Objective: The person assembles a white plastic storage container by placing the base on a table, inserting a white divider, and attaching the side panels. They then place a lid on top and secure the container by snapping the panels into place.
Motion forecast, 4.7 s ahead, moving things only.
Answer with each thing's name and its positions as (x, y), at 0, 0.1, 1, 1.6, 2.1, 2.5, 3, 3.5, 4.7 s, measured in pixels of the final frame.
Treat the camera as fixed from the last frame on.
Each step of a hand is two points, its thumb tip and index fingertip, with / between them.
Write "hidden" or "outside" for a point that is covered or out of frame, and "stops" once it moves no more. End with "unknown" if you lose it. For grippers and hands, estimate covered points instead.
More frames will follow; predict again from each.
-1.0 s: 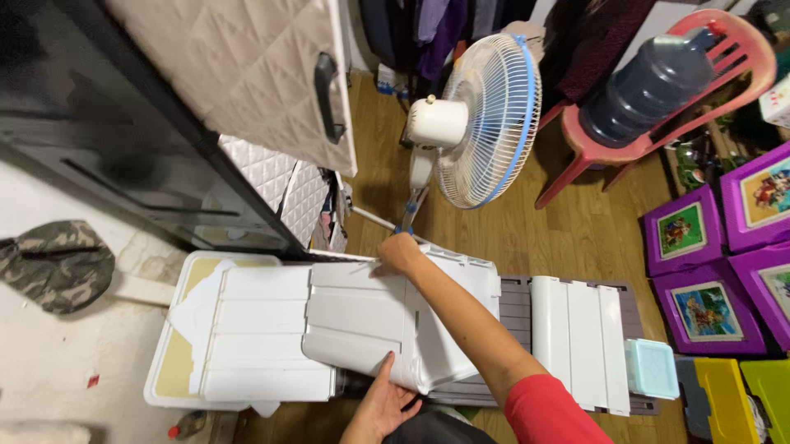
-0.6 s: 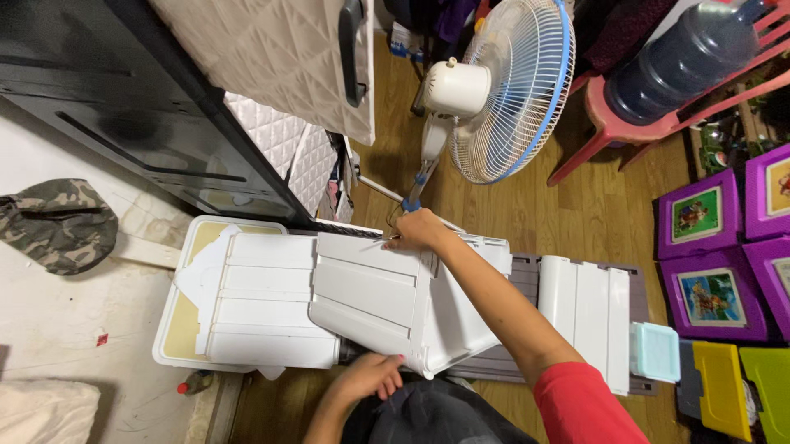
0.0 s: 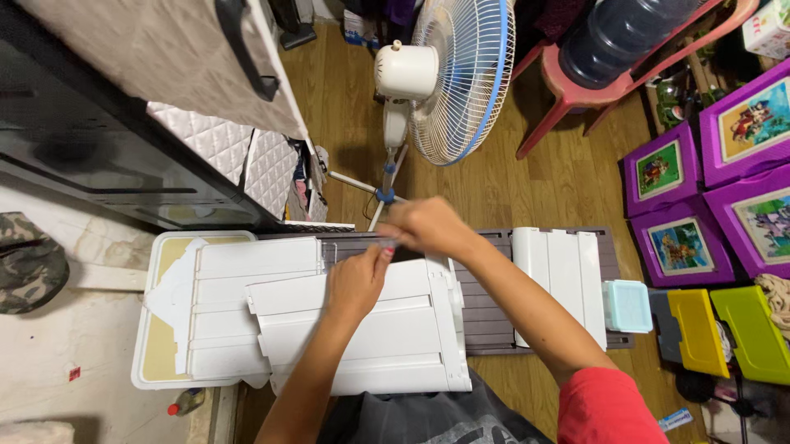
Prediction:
white ribbed plastic side panel: (352, 331) (347, 330) (340, 310) (353, 317) (353, 319) (354, 326) (364, 328) (363, 319) (367, 327)
beige container base with white rim: (454, 321) (448, 302) (464, 295) (473, 298) (471, 296) (476, 301) (486, 308) (486, 298) (476, 298)
left hand: (392, 249)/(382, 258) (404, 264)/(382, 269) (468, 234)/(448, 239) (467, 233)/(444, 248) (461, 231)/(432, 252) (459, 236)/(445, 253) (476, 247)/(459, 262) (473, 241)/(458, 257) (444, 232)/(435, 254)
right hand: (379, 233)/(396, 227) (424, 204)/(435, 209) (509, 284)/(492, 261) (487, 258)/(472, 247) (484, 259)/(465, 247) (488, 261)/(476, 255) (518, 294)/(486, 263) (502, 273)/(482, 256) (442, 208)/(447, 228)

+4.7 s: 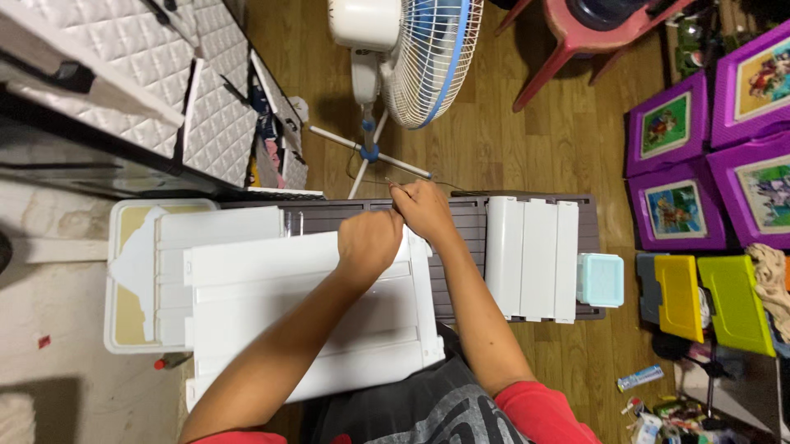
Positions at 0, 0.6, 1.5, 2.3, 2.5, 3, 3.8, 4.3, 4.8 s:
white ribbed plastic side panel: (306, 314) (289, 313) (314, 262) (348, 255) (362, 250) (378, 236) (408, 196) (513, 238) (497, 241)
beige container base with white rim: (426, 286) (393, 301) (403, 315) (405, 323) (415, 333) (397, 320) (333, 271) (378, 275) (395, 273)
left hand: (396, 214)/(387, 237) (367, 206)/(369, 227) (412, 233)/(401, 249) (445, 268)/(422, 279) (457, 275)/(443, 278) (348, 251)/(347, 260) (418, 258)/(395, 245) (499, 300)/(489, 287) (464, 326)/(469, 302)
right hand: (392, 188)/(401, 209) (365, 206)/(373, 220) (405, 310)/(415, 260) (404, 336)/(429, 301) (416, 340)/(435, 309) (446, 327)/(462, 299) (521, 237)/(507, 231) (516, 225)/(544, 207) (523, 292)/(541, 273)

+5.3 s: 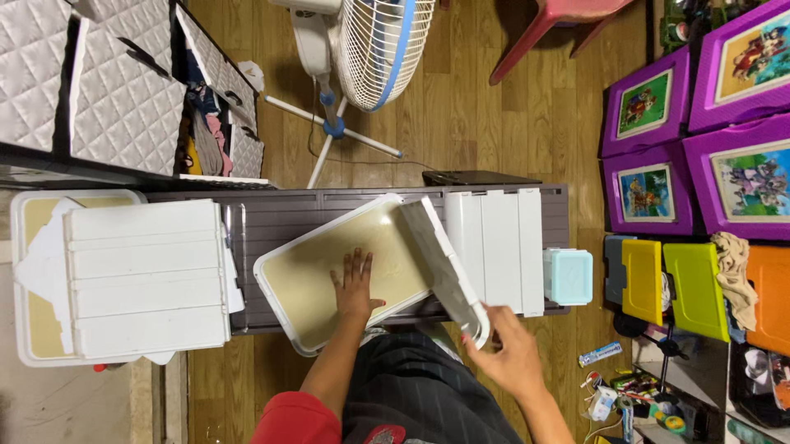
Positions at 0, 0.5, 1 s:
white ribbed plastic side panel: (444, 268) (433, 292) (439, 295)
beige container base with white rim: (346, 271) (329, 278) (329, 280)
left hand: (383, 308)/(368, 253) (349, 302)/(357, 260) (398, 276)/(382, 217)
right hand: (469, 341)/(482, 308) (435, 242)/(436, 247) (433, 204)/(429, 221)

